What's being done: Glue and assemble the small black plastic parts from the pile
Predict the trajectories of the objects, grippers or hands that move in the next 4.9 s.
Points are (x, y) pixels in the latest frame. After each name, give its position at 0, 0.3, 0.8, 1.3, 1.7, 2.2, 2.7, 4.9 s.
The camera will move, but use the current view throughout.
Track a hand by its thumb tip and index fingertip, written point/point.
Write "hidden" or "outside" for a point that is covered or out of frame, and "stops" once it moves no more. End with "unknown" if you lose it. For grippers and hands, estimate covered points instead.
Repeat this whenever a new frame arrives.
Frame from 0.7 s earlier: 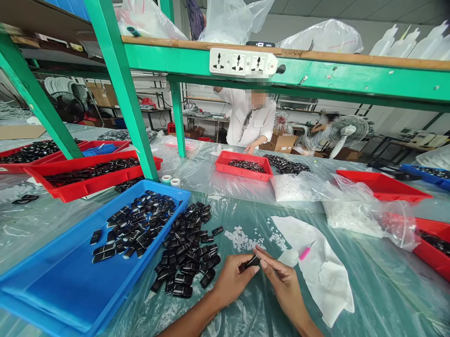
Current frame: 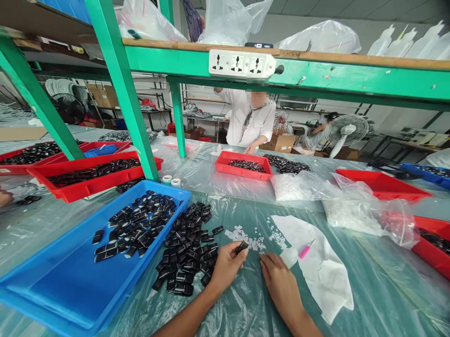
small black plastic part: (240, 248) (244, 251) (251, 260) (250, 260) (249, 259) (248, 260) (253, 262) hidden
left hand: (249, 249)/(249, 255) (253, 253)/(251, 257) (260, 263)/(261, 270) (259, 261)/(259, 272) (258, 261)/(262, 270) (258, 260)/(260, 271) (245, 244)/(263, 265) unknown
right hand: (264, 263)/(256, 259) (263, 259)/(253, 256) (263, 257)/(259, 250) (262, 259)/(257, 253) (261, 261)/(256, 252) (259, 261)/(254, 254) (262, 257)/(259, 249) unknown

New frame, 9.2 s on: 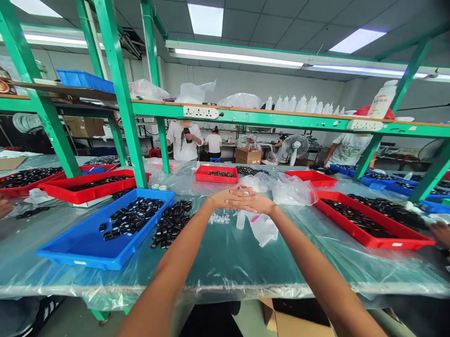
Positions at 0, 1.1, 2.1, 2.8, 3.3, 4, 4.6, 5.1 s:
small black plastic part: hidden (198, 214) (216, 215) (216, 218) (218, 220) (219, 224) (223, 227) (224, 228)
left hand: (239, 206)/(251, 213) (196, 211)/(198, 211) (214, 209)/(220, 212) (213, 210)/(217, 213) (220, 217)/(220, 218) (222, 223)/(225, 221) (225, 228)/(227, 224) (227, 229)/(227, 226)
right hand: (239, 208)/(233, 203) (242, 222)/(246, 203) (249, 211)/(249, 203) (252, 209)/(251, 204) (253, 209)/(254, 212) (246, 215)/(250, 206) (241, 217)/(239, 215) (247, 213)/(243, 216)

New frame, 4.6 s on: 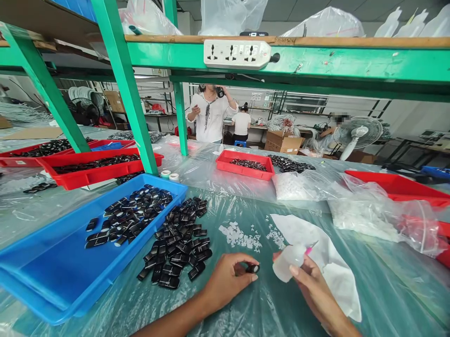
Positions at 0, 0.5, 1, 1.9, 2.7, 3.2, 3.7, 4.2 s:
translucent glue bottle: (288, 262) (295, 259) (285, 265) (285, 275) (284, 278) (284, 280) (285, 278) (283, 276)
right hand: (291, 265)/(283, 252) (300, 254)/(291, 257) (292, 255)/(281, 256) (287, 271)/(285, 264) (286, 275)/(283, 265) (282, 281)/(281, 269) (286, 278)/(283, 266) (285, 275)/(281, 264)

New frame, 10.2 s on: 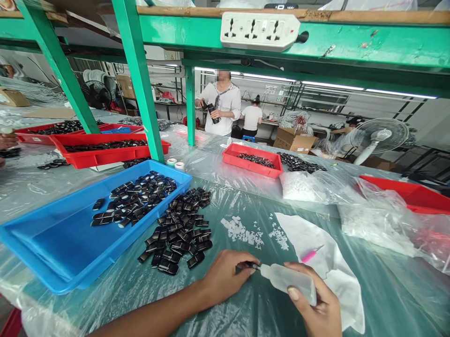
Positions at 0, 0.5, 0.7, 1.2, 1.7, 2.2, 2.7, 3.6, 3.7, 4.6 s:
translucent glue bottle: (289, 282) (287, 283) (287, 283) (287, 284) (287, 286) (289, 277) (290, 272) (284, 279) (284, 279) (295, 257)
left hand: (254, 270)/(263, 268) (255, 271)/(261, 271) (257, 276)/(259, 270) (258, 281)/(255, 270) (257, 281)/(255, 271) (260, 280)/(254, 268) (260, 281)/(257, 274) (259, 278)/(254, 275) (258, 278)/(253, 274) (257, 275)/(258, 273)
right hand: (290, 282)/(287, 270) (287, 285)/(286, 271) (288, 285)/(285, 271) (282, 287)/(284, 274) (282, 286)/(283, 274) (294, 275)/(286, 264) (301, 265)/(287, 261) (286, 276)/(283, 265) (285, 280)/(283, 267) (294, 263)/(293, 242)

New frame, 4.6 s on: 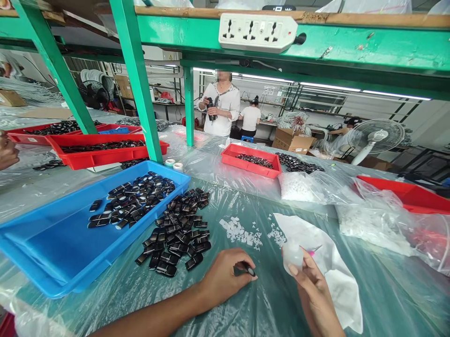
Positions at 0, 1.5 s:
translucent glue bottle: (293, 257) (288, 249)
left hand: (256, 276)/(257, 275) (253, 285)/(256, 283)
right hand: (292, 264)/(292, 243) (258, 246)/(251, 246)

